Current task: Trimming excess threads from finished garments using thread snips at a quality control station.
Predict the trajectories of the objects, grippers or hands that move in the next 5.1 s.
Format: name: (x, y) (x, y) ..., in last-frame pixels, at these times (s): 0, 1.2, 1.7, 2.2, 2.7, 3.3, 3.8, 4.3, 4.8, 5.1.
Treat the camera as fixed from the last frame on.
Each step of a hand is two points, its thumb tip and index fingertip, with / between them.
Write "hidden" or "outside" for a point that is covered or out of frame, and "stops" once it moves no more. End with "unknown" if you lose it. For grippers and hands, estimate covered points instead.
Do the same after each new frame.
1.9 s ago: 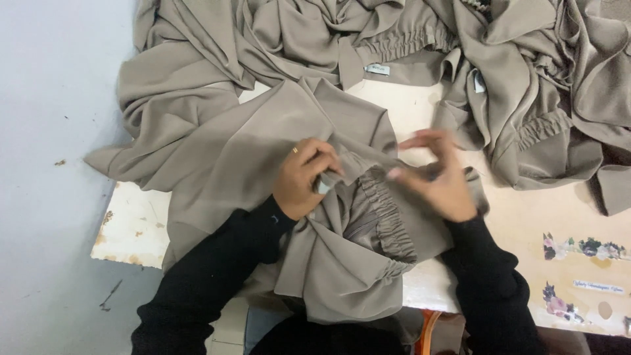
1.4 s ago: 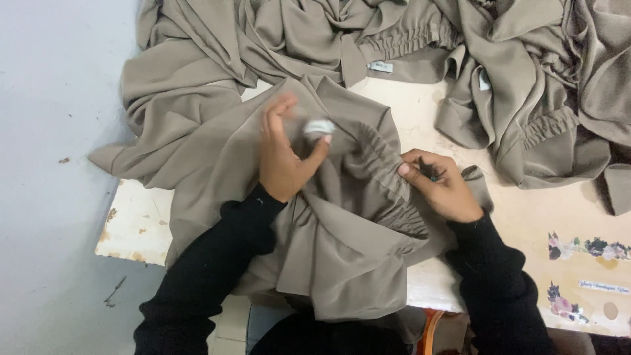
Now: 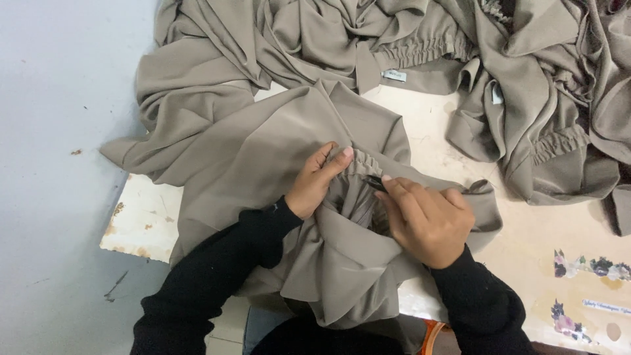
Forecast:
teal thread snips: (378, 183) (375, 182) (422, 191) (442, 188) (426, 222) (400, 185) (393, 206) (404, 186) (395, 192) (390, 193)
left hand: (349, 150)/(347, 159) (356, 151)/(353, 154) (362, 171)/(356, 163) (354, 174)/(350, 165) (360, 169)/(348, 161) (359, 172)/(348, 163) (365, 172)/(350, 165) (359, 161)/(350, 154) stops
right hand: (386, 190)/(387, 181) (385, 184)/(383, 181) (388, 187)/(406, 168) (411, 174)/(414, 172) (387, 225)/(399, 230) (387, 187)/(392, 176) (383, 198)/(381, 195) (387, 189)/(394, 170) (381, 192)/(382, 183) (377, 193)/(380, 183)

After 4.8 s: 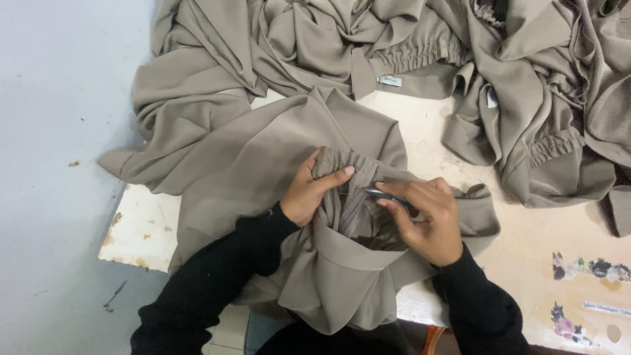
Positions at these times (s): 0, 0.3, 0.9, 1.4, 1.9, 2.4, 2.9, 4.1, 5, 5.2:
teal thread snips: (390, 197) (385, 198) (378, 194) (398, 213) (417, 210) (417, 208) (436, 198) (436, 207) (438, 251) (422, 214)
left hand: (354, 169)/(347, 159) (354, 169)/(347, 156) (354, 170)/(348, 159) (364, 186)/(355, 168) (361, 191)/(349, 168) (363, 199)/(355, 175) (356, 203)/(351, 175) (359, 200)/(351, 170) (363, 210)/(352, 174) (365, 208)/(341, 161)
right hand: (376, 197)/(378, 189) (373, 198)/(375, 189) (372, 196)/(374, 185) (376, 200)/(376, 191) (386, 199)/(383, 195) (389, 202)/(388, 208) (415, 207)/(422, 186) (392, 231)/(393, 197) (401, 257)/(406, 256) (406, 226)/(411, 203)

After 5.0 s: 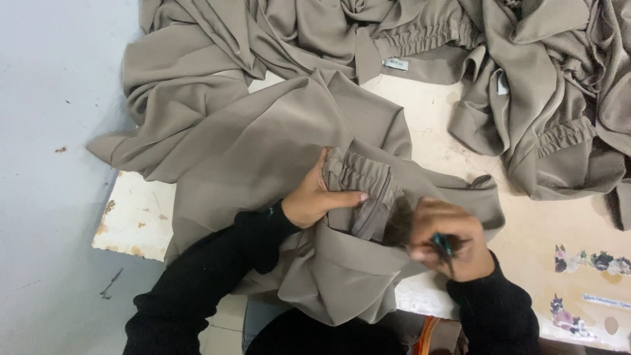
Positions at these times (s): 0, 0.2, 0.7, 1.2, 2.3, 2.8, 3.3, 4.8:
teal thread snips: (443, 246) (427, 207) (406, 208) (399, 209) (401, 210) (397, 212) (424, 178) (410, 178)
left hand: (366, 202)/(354, 163) (367, 199)/(342, 149) (366, 198)/(341, 150) (362, 198)/(350, 155) (362, 197)/(352, 160) (362, 195)/(352, 161) (370, 203)/(353, 157) (372, 191)/(336, 149)
right hand: (405, 251)/(410, 250) (410, 219)/(416, 196) (397, 208)/(398, 201) (397, 211)/(398, 203) (392, 214)/(395, 203) (390, 213)/(392, 206) (397, 172)/(399, 168) (398, 174)/(405, 170)

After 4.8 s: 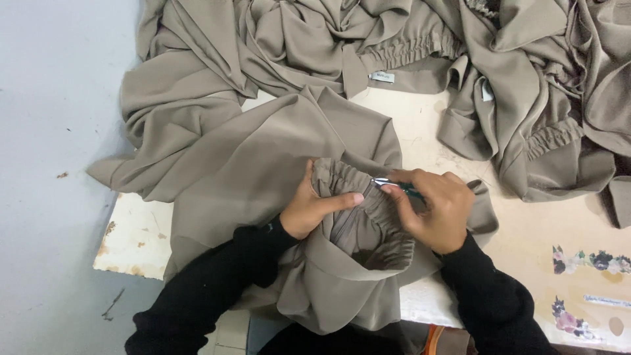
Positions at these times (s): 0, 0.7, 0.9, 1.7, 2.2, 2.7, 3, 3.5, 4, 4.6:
teal thread snips: (397, 186) (402, 189) (400, 189) (400, 207) (386, 200) (387, 200) (394, 242) (377, 235) (393, 201) (367, 203)
left hand: (362, 200)/(328, 161) (351, 188)/(339, 170) (353, 188)/(341, 167) (349, 180)/(336, 165) (348, 184)/(336, 168) (348, 182)/(337, 168) (347, 177)/(334, 166) (355, 179)/(341, 165) (354, 187)/(347, 167) (357, 186)/(345, 168)
right hand: (386, 183)/(393, 179) (384, 187)/(393, 181) (386, 186)/(396, 183) (383, 224)/(386, 203) (379, 200)/(381, 192) (377, 204)/(381, 192) (384, 252)/(366, 235) (364, 219)/(360, 205) (386, 204)/(390, 191) (375, 204)/(374, 196)

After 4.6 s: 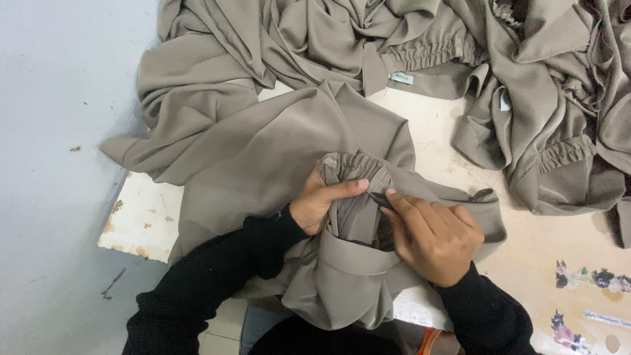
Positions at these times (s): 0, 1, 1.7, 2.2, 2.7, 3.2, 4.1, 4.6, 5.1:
teal thread snips: (384, 201) (386, 211) (420, 199) (469, 196) (431, 210) (410, 206) (441, 211) (430, 212) (426, 217)
left hand: (372, 184)/(361, 166) (370, 182)/(358, 164) (381, 199)/(344, 146) (370, 219)/(355, 199) (375, 212)/(359, 216) (377, 205)/(360, 219) (379, 222)/(361, 241) (381, 242)/(359, 255) (375, 251)/(355, 262)
right hand: (391, 203)/(391, 195) (381, 212)/(384, 205) (383, 198)/(411, 149) (437, 181)/(435, 188) (405, 214)/(419, 202) (394, 205)/(405, 198) (419, 213)/(418, 202) (404, 216)/(404, 206) (401, 227)/(403, 213)

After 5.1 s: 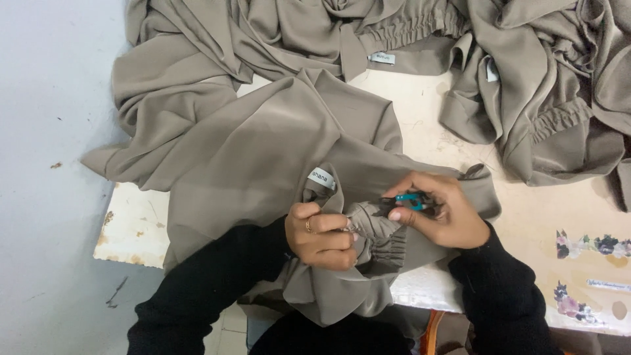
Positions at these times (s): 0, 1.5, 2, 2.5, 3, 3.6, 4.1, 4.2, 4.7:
teal thread snips: (408, 201) (407, 205) (396, 210) (406, 207) (407, 232) (409, 213) (410, 202) (407, 203) (420, 195)
left hand: (358, 240)/(341, 253) (356, 246)/(343, 263) (358, 241)/(343, 259) (361, 239)/(346, 252) (354, 233)/(343, 242) (349, 239)/(345, 243) (348, 234)/(339, 241) stops
right hand: (384, 213)/(384, 199) (389, 214)/(382, 204) (378, 222)/(373, 208) (383, 218)/(380, 206) (391, 222)/(376, 211) (374, 225)/(381, 205) (387, 209)/(389, 199) (383, 208)/(384, 201) (388, 211)/(388, 189)

